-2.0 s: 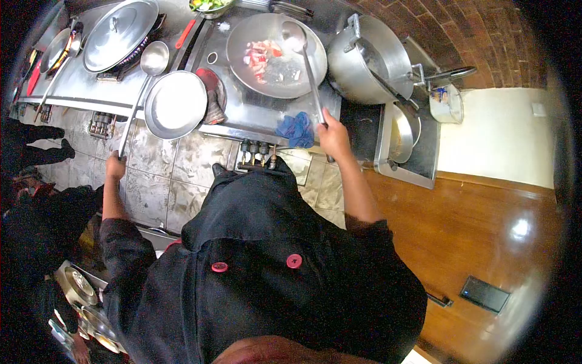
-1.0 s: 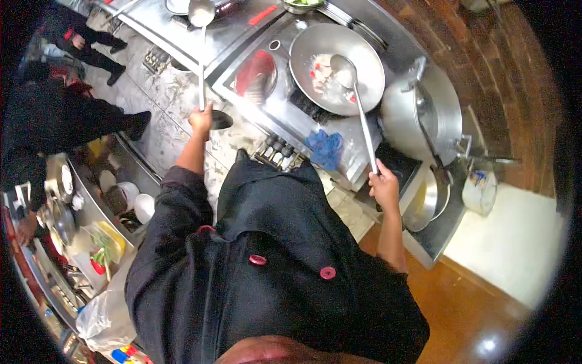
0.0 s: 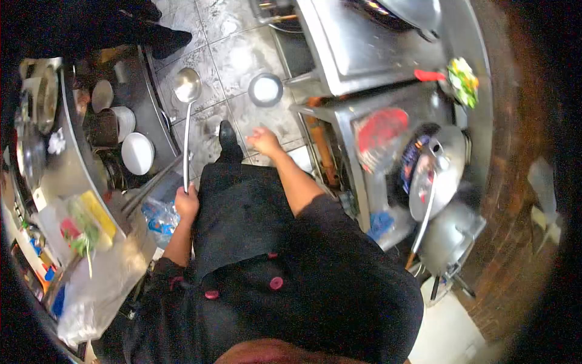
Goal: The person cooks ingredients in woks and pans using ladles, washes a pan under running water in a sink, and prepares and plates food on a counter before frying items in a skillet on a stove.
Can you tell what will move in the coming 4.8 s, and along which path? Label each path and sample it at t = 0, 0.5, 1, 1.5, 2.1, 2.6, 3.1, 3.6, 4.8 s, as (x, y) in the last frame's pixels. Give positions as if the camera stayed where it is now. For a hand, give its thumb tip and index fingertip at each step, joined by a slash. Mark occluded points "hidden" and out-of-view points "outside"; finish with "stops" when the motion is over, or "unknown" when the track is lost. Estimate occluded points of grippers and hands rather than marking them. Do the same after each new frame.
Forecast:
long all-steel ladle: (187, 126) (184, 130) (170, 86) (430, 134) (469, 264) (471, 255) (461, 240) (482, 256) hidden
shallow round steel dish: (266, 89) (267, 93) (248, 97) (370, 285) (329, 212) stops
left hand: (192, 182)/(188, 191) (183, 166)/(179, 169) (180, 147)/(178, 154) (240, 203)/(231, 181) (489, 262)/(496, 251) (482, 257)/(487, 248) (480, 233)/(484, 224) (505, 259)/(507, 248) unknown
right hand: (247, 136)/(253, 127) (260, 76)/(269, 71) (235, 107)/(238, 108) (378, 357)/(376, 354) (391, 299)/(390, 295) (390, 300)/(390, 297) (389, 305)/(386, 302) (389, 309)/(385, 305) unknown

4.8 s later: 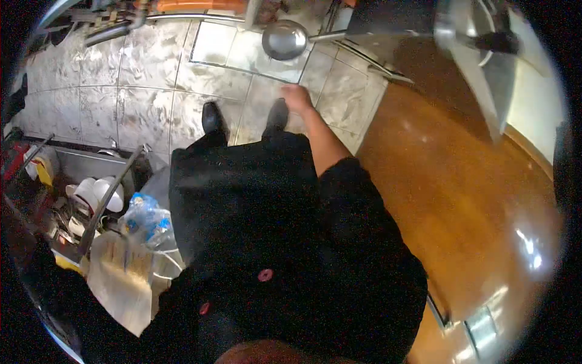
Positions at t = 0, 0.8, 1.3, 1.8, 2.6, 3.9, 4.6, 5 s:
shallow round steel dish: (285, 40) (297, 57) (500, 216) (497, 34) (473, 24) stops

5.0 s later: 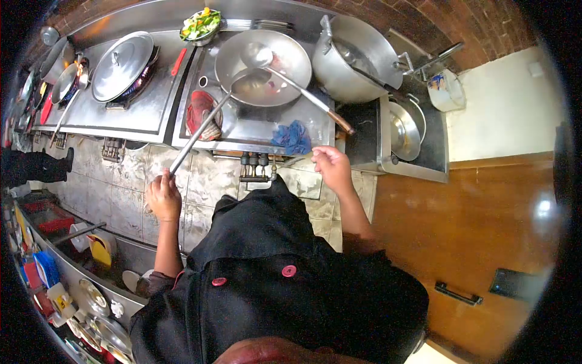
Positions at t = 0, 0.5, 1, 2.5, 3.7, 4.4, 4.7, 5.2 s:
long all-steel ladle: (209, 119) (279, 57) (340, 69) hidden hidden hidden hidden hidden
steel wok ladle with wooden grip: (296, 86) (292, 84) (259, 89) (52, 91) hidden hidden hidden hidden
left hand: (172, 176)/(167, 167) (224, 106)/(225, 99) (333, 84)/(331, 87) (25, 123)/(23, 124) unknown
right hand: (317, 150)/(314, 148) (331, 115)/(336, 110) (260, 139)/(261, 137) unknown

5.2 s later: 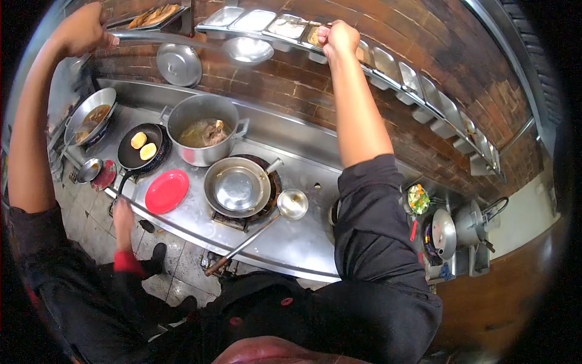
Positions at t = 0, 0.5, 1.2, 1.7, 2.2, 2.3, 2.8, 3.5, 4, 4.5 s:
steel wok ladle with wooden grip: (182, 40) (189, 40) (187, 39) (215, 55) (305, 83) (325, 92) (387, 95) (359, 89) (364, 78) (372, 90)
small metal seasoning spoon: (311, 25) (296, 32) (298, 26) hidden hidden hidden hidden hidden hidden hidden
wooden-handled seasoning spoon: hidden hidden hidden hidden (421, 82) (422, 88) (434, 97) (394, 65) (411, 79) (423, 89)
left hand: (105, 39)/(96, 24) (113, 35)/(104, 15) (104, 32)/(97, 19) (116, 45)/(109, 26) (198, 39)/(190, 11) (227, 43)/(217, 14) (343, 43)/(338, 16) (307, 44)/(293, 8) (308, 29)/outside (321, 35)/(315, 4)
right hand: (332, 21)/(326, 20) (312, 21)/(309, 23) (303, 26)/(305, 23) (417, 85)/(427, 82) (430, 72)/(431, 77) (434, 79)/(432, 85) (455, 94)/(448, 94) (403, 56)/(400, 58) (433, 77)/(427, 78) (434, 80)/(430, 83)

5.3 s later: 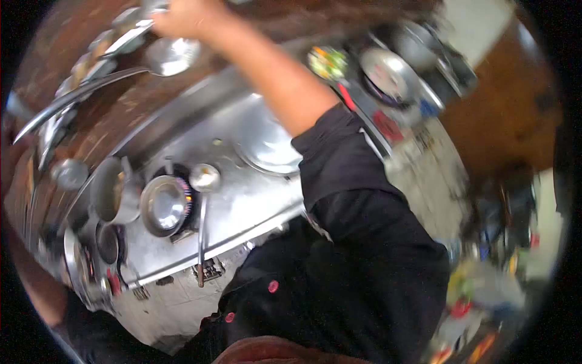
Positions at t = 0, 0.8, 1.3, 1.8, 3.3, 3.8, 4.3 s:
steel wok ladle with wooden grip: (109, 79) (400, 105) (403, 104) (410, 101) (411, 112) (377, 104) hidden
left hand: (24, 138)/(18, 120) (419, 100)/(423, 113) (395, 141)/(393, 143) (368, 198)/(363, 202) (367, 274)/(364, 270) outside outside
right hand: (157, 14)/outside (412, 108)/(409, 114) (427, 114)/(424, 112) (430, 116)/(427, 111) (441, 151)/(436, 143) (402, 138)/(401, 136) (318, 284)/(317, 283)

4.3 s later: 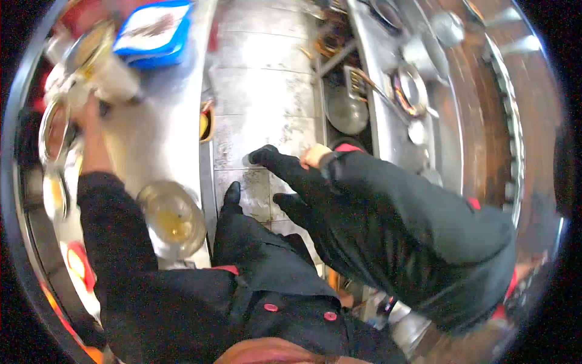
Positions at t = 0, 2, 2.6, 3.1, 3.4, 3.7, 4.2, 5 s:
translucent squeeze bottle: (113, 80) hidden (388, 302) (103, 112) (156, 98) (201, 63) hidden hidden
stained steel ladle with wooden grip: (389, 102) (389, 102) (389, 102) (389, 102) (390, 109) (393, 116) (417, 119) (404, 124)
left hand: (93, 88)/(75, 90) (412, 308)/(416, 299) (377, 258)/(369, 239) (115, 105)/(97, 108) (179, 118)/(150, 105) (287, 107)/(279, 85) (397, 69)/(394, 65) (427, 64)/(426, 63)
right hand: (312, 179)/(313, 178) (298, 329)/(296, 328) (353, 299)/(350, 295) (372, 174)/(366, 174) (375, 81)/(366, 79) (389, 87)/(387, 89) (418, 130)/(426, 133) (421, 125)/(419, 130)

